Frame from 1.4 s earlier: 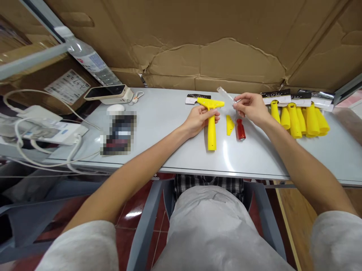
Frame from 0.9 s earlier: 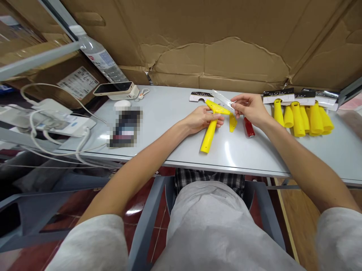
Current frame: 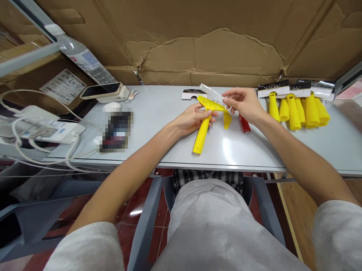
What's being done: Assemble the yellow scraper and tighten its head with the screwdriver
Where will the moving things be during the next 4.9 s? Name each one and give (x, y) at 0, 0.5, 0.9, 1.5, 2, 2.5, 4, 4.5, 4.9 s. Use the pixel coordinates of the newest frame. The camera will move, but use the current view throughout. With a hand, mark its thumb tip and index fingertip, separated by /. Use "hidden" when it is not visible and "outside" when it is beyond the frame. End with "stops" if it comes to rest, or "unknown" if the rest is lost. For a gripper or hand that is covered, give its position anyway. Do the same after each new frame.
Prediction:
yellow scraper body: (204, 126) (204, 127) (204, 127) (205, 129) (197, 131) (196, 132) (213, 130) (214, 130) (218, 124)
metal scraper blade: (213, 94) (212, 95) (212, 97) (210, 100) (207, 105) (206, 104) (212, 104) (212, 104) (216, 97)
left hand: (215, 111)/(214, 108) (215, 110)/(213, 107) (217, 112)/(214, 107) (219, 114)/(216, 108) (209, 102)/(206, 109) (207, 104)/(205, 110) (202, 103)/(202, 107) (202, 103)/(202, 107) (202, 101)/(204, 104)
right hand: (218, 101)/(222, 98) (218, 102)/(224, 101) (219, 103)/(224, 106) (214, 107)/(220, 107) (210, 107)/(215, 109) (210, 112)/(216, 109) (220, 107)/(225, 101) (222, 106)/(225, 101) (226, 100)/(230, 95)

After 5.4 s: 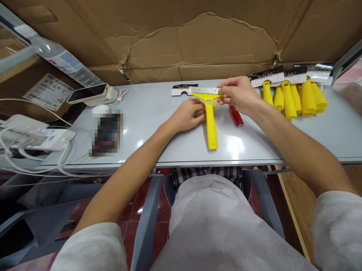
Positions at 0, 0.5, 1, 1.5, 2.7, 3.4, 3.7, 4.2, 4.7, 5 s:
yellow scraper body: (211, 120) (211, 121) (209, 123) (209, 124) (213, 120) (213, 121) (212, 121) (210, 124) (209, 127) (209, 127)
metal scraper blade: (205, 90) (206, 92) (203, 95) (204, 96) (205, 93) (205, 94) (205, 94) (203, 96) (203, 99) (203, 100)
yellow clamp plate: (205, 112) (195, 107) (190, 106) (192, 106) (192, 106) (188, 107) (185, 106) (181, 110) stops
right hand: (218, 92)/(220, 87) (215, 92)/(220, 88) (211, 94)/(218, 89) (212, 97)/(216, 90) (217, 93)/(222, 85) (218, 95)/(221, 86) (218, 94)/(222, 86) (215, 97)/(219, 88) (210, 100)/(215, 93) (210, 100)/(213, 93)

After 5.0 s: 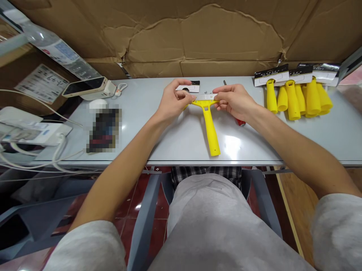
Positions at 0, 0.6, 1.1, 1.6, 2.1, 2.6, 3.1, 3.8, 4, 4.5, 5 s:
yellow scraper body: (210, 126) (209, 123) (213, 119) (214, 120) (213, 121) (214, 121) (214, 123) (216, 121) stops
metal scraper blade: (205, 97) (203, 94) (207, 91) (207, 92) (209, 92) (212, 92) hidden hidden hidden hidden hidden
yellow clamp plate: (186, 107) (181, 108) (183, 99) (182, 106) (183, 84) (202, 87) (206, 95) (207, 98) stops
left hand: (195, 98)/(192, 86) (186, 95)/(187, 86) (184, 107)/(185, 98) (179, 110)/(184, 99) (181, 74)/(176, 82) (193, 87)/(191, 89) (196, 95)/(195, 95) (198, 98)/(197, 97) (197, 99)/(197, 96) (199, 101)/(198, 97) (200, 100)/(200, 97)
right hand: (212, 98)/(216, 91) (211, 97)/(217, 93) (215, 93)/(224, 89) (216, 93)/(220, 87) (217, 95)/(220, 86) (217, 95)/(221, 86) (213, 95)/(220, 88) stops

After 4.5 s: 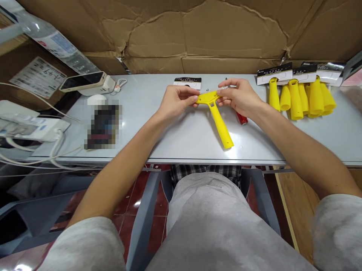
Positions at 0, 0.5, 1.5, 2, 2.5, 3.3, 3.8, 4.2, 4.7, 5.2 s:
yellow scraper body: (218, 120) (220, 120) (218, 122) (218, 120) (217, 120) (213, 117) (214, 118) (211, 116) (212, 117) (217, 108)
metal scraper blade: hidden hidden hidden hidden hidden (208, 86) (206, 86) (208, 83) (211, 81) (213, 78)
yellow clamp plate: (208, 97) (209, 98) (208, 98) (209, 97) (207, 96) (207, 93) (207, 92) (206, 91) (206, 91) (212, 84)
left hand: (201, 98)/(199, 95) (202, 98)/(202, 95) (199, 102)/(198, 92) (201, 97)/(201, 100) (197, 98)/(200, 95) (197, 90)/(197, 92) (198, 93)/(195, 94) (196, 91)/(197, 91) (197, 89)/(197, 91) (188, 99)/(191, 95)
right hand: (213, 91)/(221, 86) (214, 93)/(221, 86) (212, 93)/(217, 87) (216, 94)/(218, 86) (215, 94)/(219, 86) (215, 90)/(218, 83) (212, 88)/(217, 90) (212, 87)/(218, 90) (213, 87)/(218, 91) (220, 82)/(226, 85)

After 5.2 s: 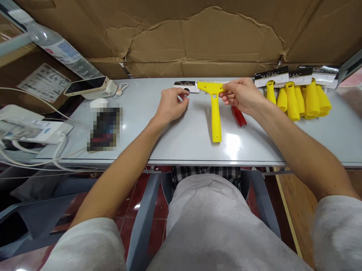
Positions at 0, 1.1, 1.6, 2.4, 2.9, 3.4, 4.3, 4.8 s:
yellow scraper body: (215, 111) (219, 108) (216, 113) (213, 119) (213, 119) (214, 118) (198, 103) (201, 101)
yellow clamp plate: (211, 87) (215, 86) (210, 91) (208, 95) (208, 96) (208, 93) (211, 89) (209, 91)
left hand: (187, 102)/(190, 98) (199, 99)/(202, 102) (193, 100)/(192, 101) (202, 97)/(199, 96) (200, 98)/(198, 90) (200, 96)/(197, 87) (205, 107)/(204, 80) (206, 106)/(209, 94)
right hand: (218, 86)/(224, 88) (222, 85)/(229, 86) (218, 91)/(222, 93) (212, 92)/(219, 92) (211, 92)/(218, 93) (213, 92)/(219, 92) (217, 96)/(215, 89) (214, 98)/(215, 90)

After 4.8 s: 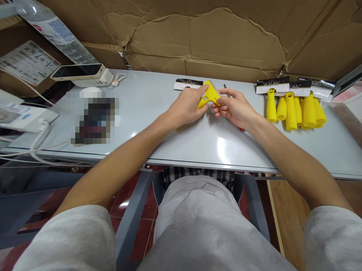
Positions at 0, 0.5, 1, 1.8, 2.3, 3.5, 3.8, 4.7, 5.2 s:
yellow scraper body: (203, 102) (199, 111) (196, 119) (202, 104) (205, 102) (186, 106) (187, 107) (183, 104) (182, 104)
metal scraper blade: (216, 85) (215, 84) (209, 92) hidden hidden (204, 78) (206, 78) (201, 75) (200, 73)
yellow clamp plate: (212, 93) (213, 89) (208, 97) (212, 93) (210, 93) (202, 83) (203, 83) (199, 80) (198, 79)
left hand: (207, 107)/(211, 95) (208, 95)/(206, 89) (203, 94)/(202, 96) (208, 108)/(212, 94) (204, 107)/(208, 97) (203, 93)/(198, 91) (201, 96)/(198, 93) (196, 93)/(195, 91) (194, 94)/(193, 91)
right hand: (217, 100)/(217, 92) (218, 101)/(217, 91) (214, 105)/(212, 97) (216, 100)/(217, 93) (215, 101)/(216, 94) (224, 104)/(218, 102) (227, 102)/(219, 102) (211, 98)/(210, 96) (214, 96)/(211, 97)

